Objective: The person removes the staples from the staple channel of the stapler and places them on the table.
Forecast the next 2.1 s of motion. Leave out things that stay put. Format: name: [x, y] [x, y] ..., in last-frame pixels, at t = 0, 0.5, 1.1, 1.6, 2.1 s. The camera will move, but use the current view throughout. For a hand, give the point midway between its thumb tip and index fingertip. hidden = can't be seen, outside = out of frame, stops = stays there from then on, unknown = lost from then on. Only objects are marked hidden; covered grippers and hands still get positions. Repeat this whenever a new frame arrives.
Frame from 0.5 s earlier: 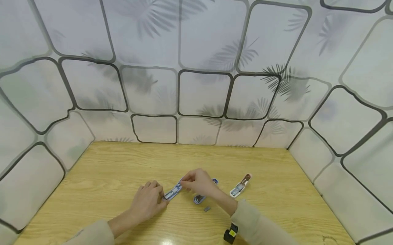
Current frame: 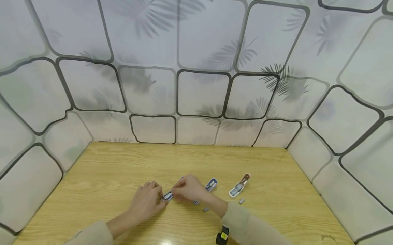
right hand: [172, 191] [169, 195] [168, 196] [173, 193] [172, 203]

